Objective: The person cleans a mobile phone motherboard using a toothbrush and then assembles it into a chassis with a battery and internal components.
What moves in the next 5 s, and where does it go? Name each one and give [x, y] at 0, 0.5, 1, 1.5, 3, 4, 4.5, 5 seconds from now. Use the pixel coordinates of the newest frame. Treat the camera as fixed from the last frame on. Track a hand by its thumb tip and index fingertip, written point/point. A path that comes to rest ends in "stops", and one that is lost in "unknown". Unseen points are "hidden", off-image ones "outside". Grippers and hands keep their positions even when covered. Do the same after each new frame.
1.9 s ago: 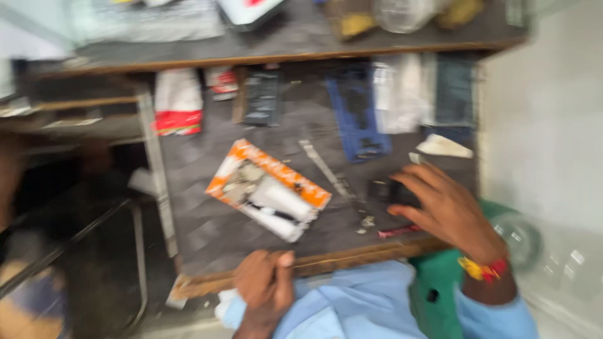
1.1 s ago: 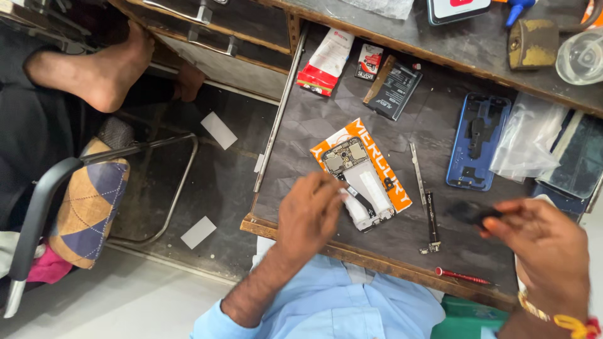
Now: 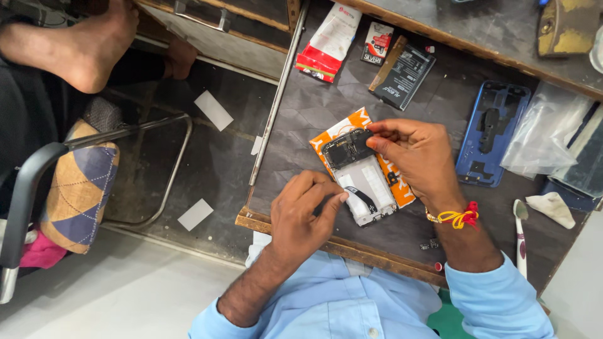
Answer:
black plastic motherboard cover: [351, 149] [349, 154] [347, 152] [346, 154] [350, 188] [341, 156] stops
left hand: [343, 194]/[337, 190] [335, 189]/[331, 186] [332, 187]/[330, 179] [334, 190]/[333, 166] [341, 213]/[336, 167] [338, 199]/[323, 178] [337, 196]/[327, 164] [337, 196]/[328, 162]
right hand: [371, 142]/[370, 128] [373, 150]/[370, 133] [366, 146]/[365, 134] [367, 147]/[368, 136] [361, 219]/[350, 185] [350, 181]/[331, 144] [361, 163]/[353, 136] [358, 163]/[349, 140]

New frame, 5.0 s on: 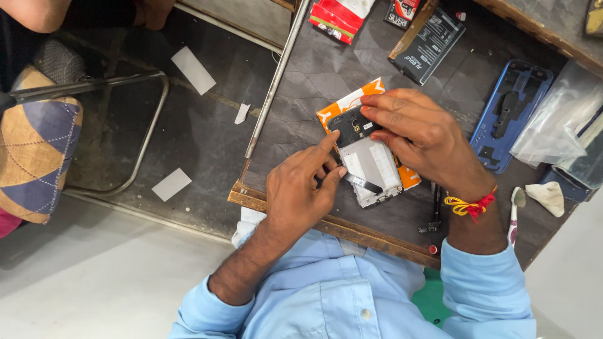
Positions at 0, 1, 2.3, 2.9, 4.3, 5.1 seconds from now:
black plastic motherboard cover: [354, 126] [354, 125] [418, 94] [480, 91] [471, 99] [466, 98]
left hand: [343, 171]/[338, 133] [343, 170]/[340, 134] [342, 169]/[335, 151] stops
right hand: [371, 137]/[365, 110] [388, 132]/[373, 120] [426, 116]/[440, 79] [483, 116]/[511, 84] [475, 121]/[494, 95] [483, 116]/[503, 96]

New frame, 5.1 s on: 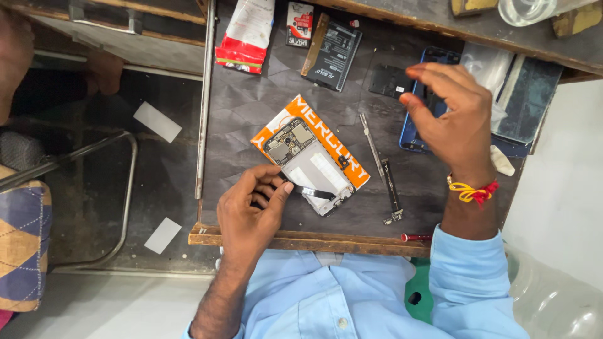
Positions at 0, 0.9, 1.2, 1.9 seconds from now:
right hand: [403, 97]/[412, 76] [385, 230]/[406, 207] [383, 228]/[406, 203] [390, 221]/[405, 210]

